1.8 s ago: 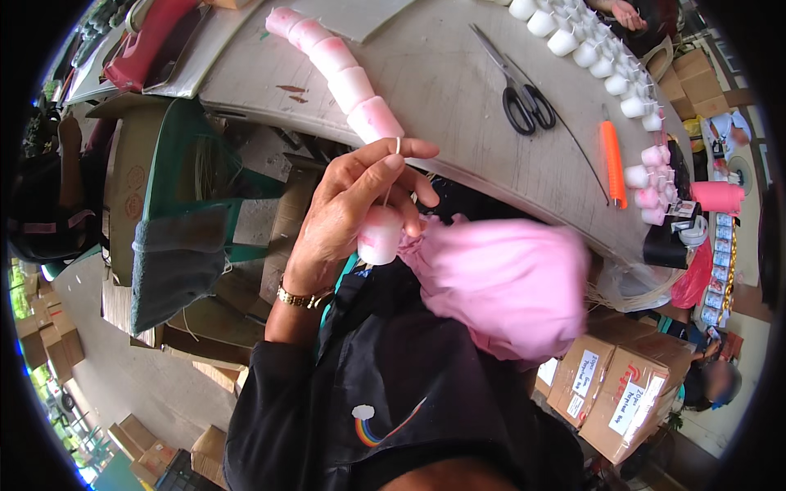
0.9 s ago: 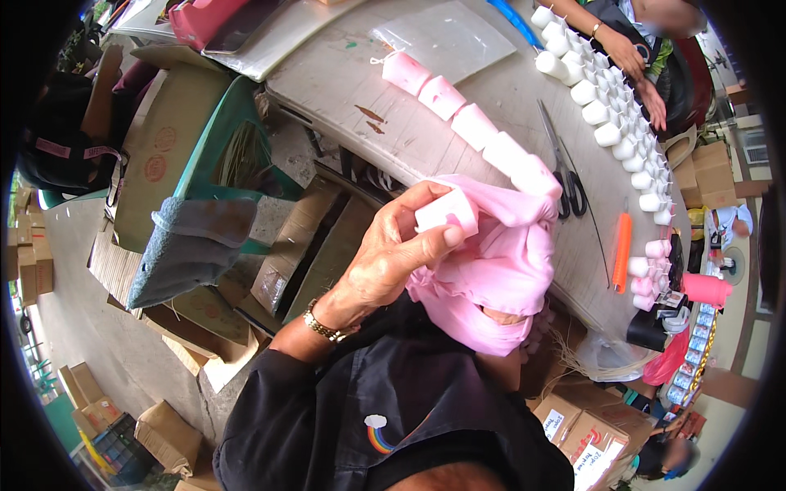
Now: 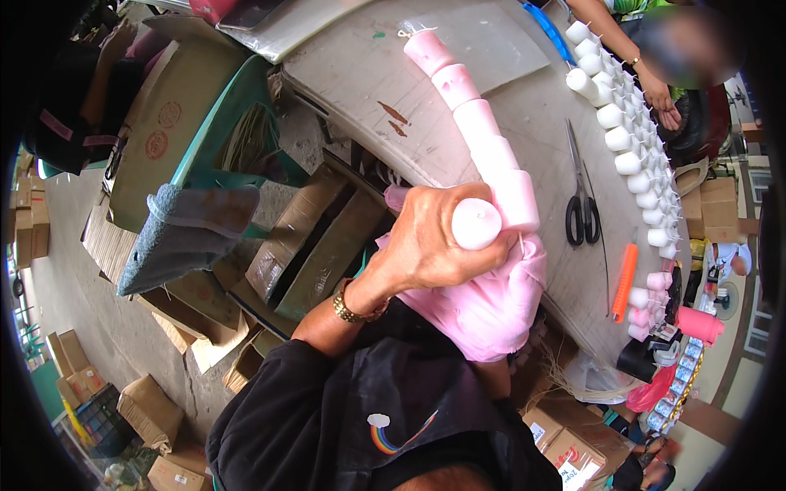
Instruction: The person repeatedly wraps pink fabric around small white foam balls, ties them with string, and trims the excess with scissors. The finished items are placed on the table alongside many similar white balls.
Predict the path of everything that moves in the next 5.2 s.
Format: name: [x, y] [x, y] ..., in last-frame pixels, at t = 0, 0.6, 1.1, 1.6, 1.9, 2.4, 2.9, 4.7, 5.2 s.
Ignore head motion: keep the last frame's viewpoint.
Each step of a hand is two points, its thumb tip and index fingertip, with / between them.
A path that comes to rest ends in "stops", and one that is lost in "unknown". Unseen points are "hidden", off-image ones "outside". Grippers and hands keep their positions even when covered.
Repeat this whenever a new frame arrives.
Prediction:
pink cloth: [485, 304] [486, 294] [505, 288] [512, 301] [514, 296] [528, 330] [456, 303] stops
string of pink candles: [476, 123] [470, 119] [499, 124] [477, 120] [473, 118] [523, 184] [551, 188] [535, 156] [536, 150]
black-handled scissors: [580, 199] [580, 199] [580, 199] [580, 199] [580, 199] [580, 199] [580, 199] [537, 329] [542, 314]
small pink-white candle: [476, 223] [464, 224] [466, 217] [481, 246] [475, 242] [518, 277] [574, 259] [528, 246] [531, 240]
small pink-white candle: [515, 200] [507, 211] [556, 191] [531, 196] [524, 194] [572, 250] hidden [578, 210] [580, 203]
left hand: [505, 243]/[486, 226] [490, 252]/[489, 242] [507, 237]/[492, 236] [497, 271]/[486, 259] [490, 270]/[485, 260] [544, 325]/[552, 260] [609, 245]/[612, 224] [541, 218]/[584, 226] [542, 211]/[588, 220]
right hand: [515, 238]/[468, 211] [521, 231]/[473, 209] [533, 237]/[512, 223] [508, 245]/[515, 246] [488, 256]/[512, 247] [575, 285]/[573, 285] [508, 378]/[512, 364] [507, 372]/[528, 319] [517, 351]/[534, 303]

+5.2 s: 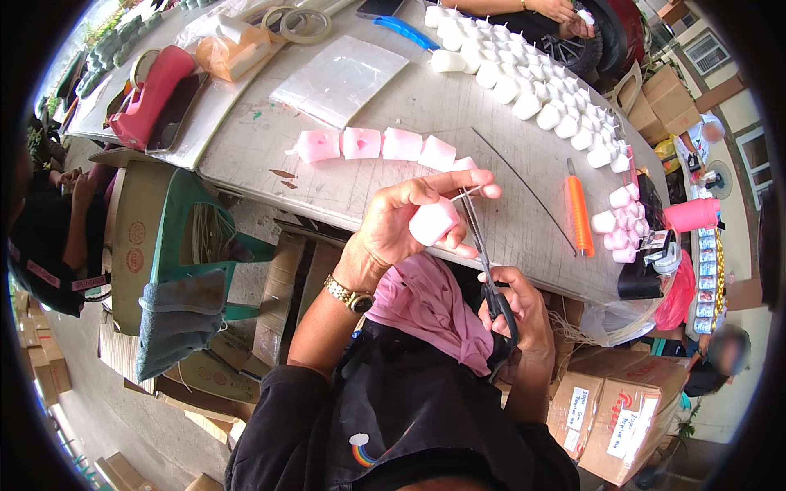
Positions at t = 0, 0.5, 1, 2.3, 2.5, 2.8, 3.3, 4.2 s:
string of pink candles: [400, 145] [400, 144] [400, 144] [403, 146] [402, 146] [403, 141] [401, 142] [368, 139]
black-handled scissors: [490, 282] [481, 266] [484, 265] [512, 163] stops
small pink-white candle: [434, 222] [433, 225] [434, 226] [594, 247] [608, 242] hidden hidden hidden
left hand: [424, 193]/[488, 177] [426, 196]/[488, 184] [426, 202]/[486, 184] [447, 198]/[467, 180] [458, 194]/[466, 184] [480, 200]/[492, 195] [490, 213]/[496, 204] [419, 178]/[442, 135]
right hand: [482, 326]/[484, 276] [475, 307]/[477, 261] [478, 302]/[476, 262] [579, 251]/[601, 243] [598, 252]/[621, 237] [575, 242]/[588, 225] [508, 212]/[513, 200] [460, 187]/[478, 148]

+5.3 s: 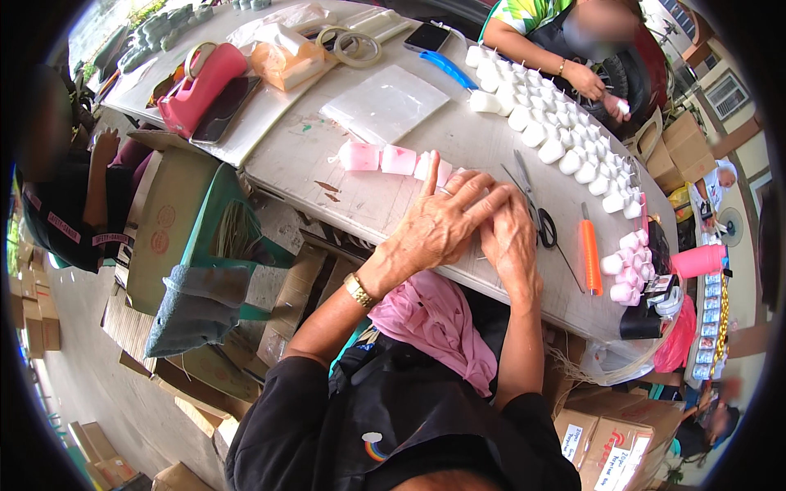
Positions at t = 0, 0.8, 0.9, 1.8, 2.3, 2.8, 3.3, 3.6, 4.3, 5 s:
small pink-white candle: hidden [596, 254] [595, 253] [482, 160] stops
left hand: [465, 222]/[500, 187] [477, 236]/[489, 231] [478, 239]/[490, 235] [489, 265]/[490, 262] [481, 285]/[488, 277] [501, 243]/[502, 237] [499, 232]/[505, 225] [500, 242]/[505, 231] [502, 232]/[498, 226] [496, 220]/[490, 212]
right hand: [483, 212]/[490, 183] [609, 246]/[615, 243] [601, 247]/[606, 243] [516, 174]/[521, 169] [484, 293]/[503, 275] [543, 228]/[553, 227] [509, 230]/[514, 230] [512, 229]/[516, 231] [507, 229]/[515, 219] [504, 227]/[511, 223]

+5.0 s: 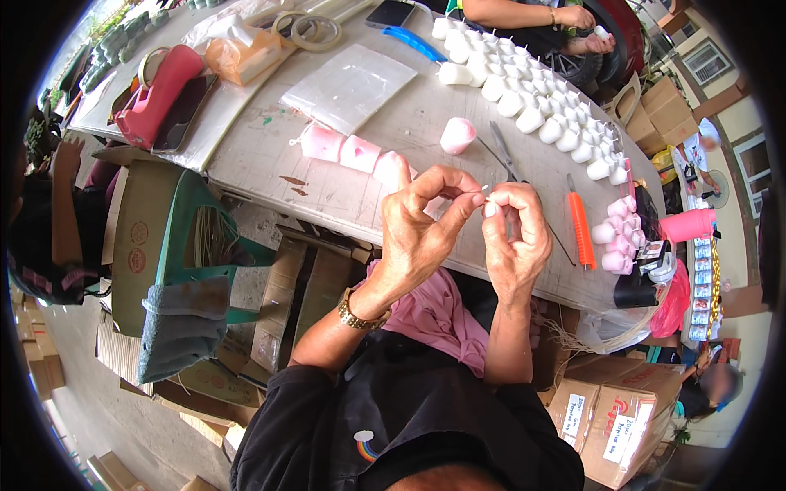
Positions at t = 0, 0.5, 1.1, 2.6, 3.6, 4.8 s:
left hand: [477, 199]/[471, 190] [477, 206]/[474, 192] [470, 200]/[467, 186] [470, 202]/[469, 196] [474, 208]/[469, 203] [386, 205]/[421, 171]
right hand: [487, 205]/[494, 201] [489, 197]/[492, 192] [484, 192]/[485, 186] [487, 190]/[490, 187] [492, 200]/[494, 194] [433, 220]/[445, 186]

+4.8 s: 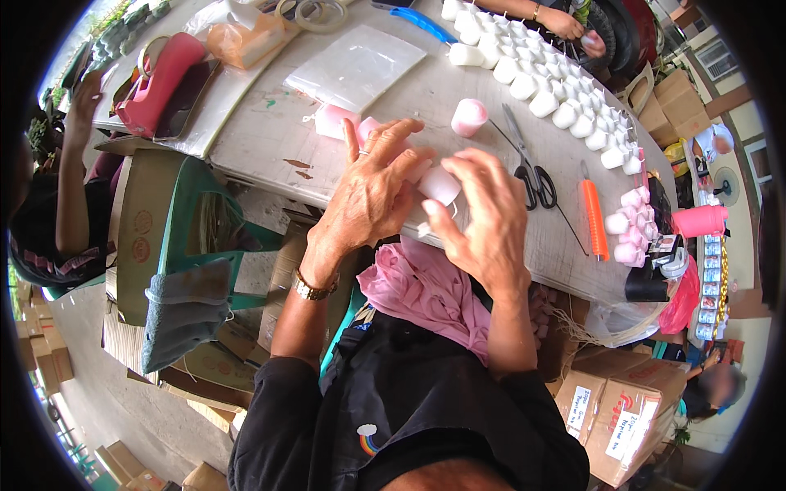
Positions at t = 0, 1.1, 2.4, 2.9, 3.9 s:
pink cloth: [426, 292] [426, 292] [480, 351] [529, 341] [505, 325]
string of pink candles: [371, 133] [379, 156] [391, 137] [568, 287] [507, 286]
left hand: [394, 189]/[431, 154] [441, 258]/[453, 252] outside/[433, 0] [531, 351]/[526, 370] [412, 321]/[445, 298]
right hand: [443, 204]/[456, 169] [472, 284]/[467, 275] [512, 323]/[479, 317] [517, 303]/[473, 307] [502, 309]/[505, 300]

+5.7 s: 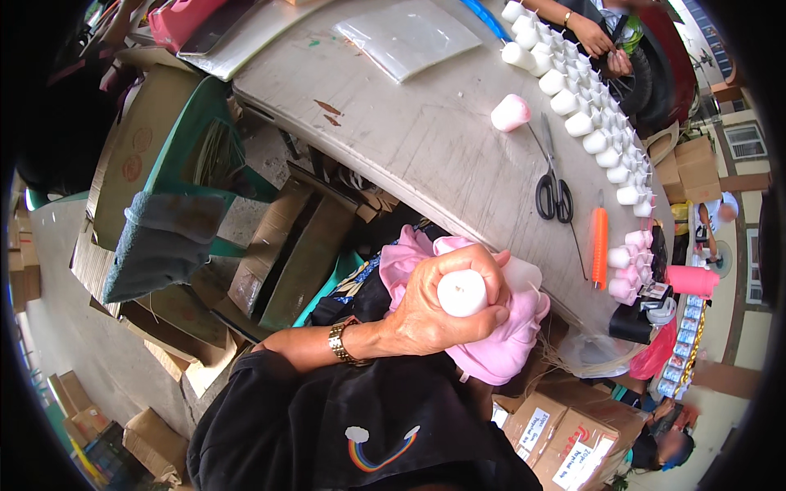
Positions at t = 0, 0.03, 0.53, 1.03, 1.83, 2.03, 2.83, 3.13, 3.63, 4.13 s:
string of pink candles: [491, 284] [491, 285] [488, 285] [488, 289] [482, 290] [485, 289] [481, 290] [479, 290] [476, 292] [458, 286]
left hand: [502, 316]/[488, 302] [501, 318]/[487, 305] [501, 313]/[483, 310] [501, 318]/[479, 313] [490, 324]/[469, 316] [491, 323]/[470, 316] [481, 329]/[464, 321] [478, 331]/[463, 322] [473, 330]/[457, 323] [465, 319]/[464, 309]

